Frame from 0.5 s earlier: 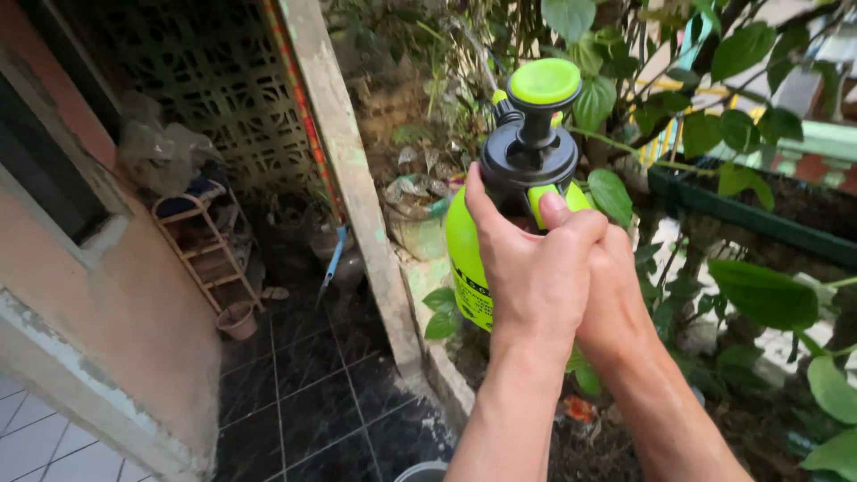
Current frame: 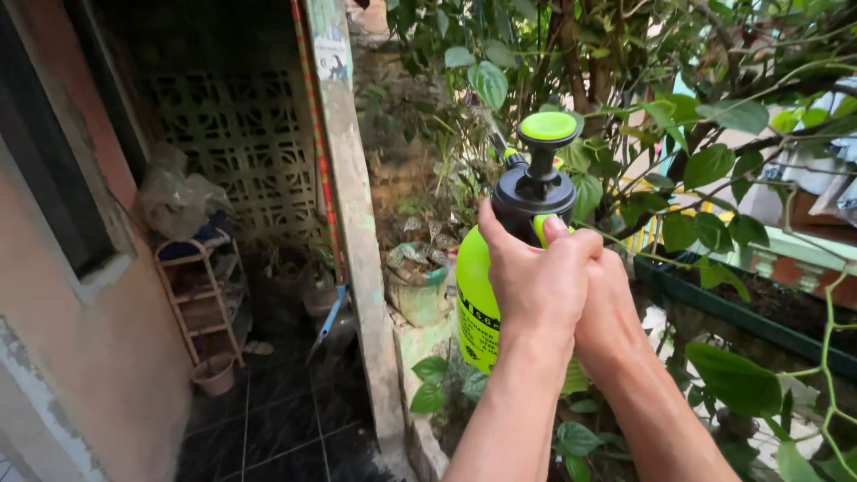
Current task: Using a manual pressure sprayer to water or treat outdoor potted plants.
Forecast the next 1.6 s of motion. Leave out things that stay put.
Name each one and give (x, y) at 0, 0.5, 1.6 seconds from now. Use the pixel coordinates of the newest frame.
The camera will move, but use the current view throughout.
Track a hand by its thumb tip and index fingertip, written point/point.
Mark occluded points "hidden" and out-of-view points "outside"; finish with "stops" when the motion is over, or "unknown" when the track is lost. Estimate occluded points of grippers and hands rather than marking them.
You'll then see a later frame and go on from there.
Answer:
green and black pressure sprayer: (520, 252) (516, 309) (467, 329)
left hand: (587, 236)/(486, 200) (576, 287)/(498, 252) (515, 309)/(439, 281)
right hand: (554, 223)/(534, 276) (549, 281)/(544, 325) (494, 303)/(484, 347)

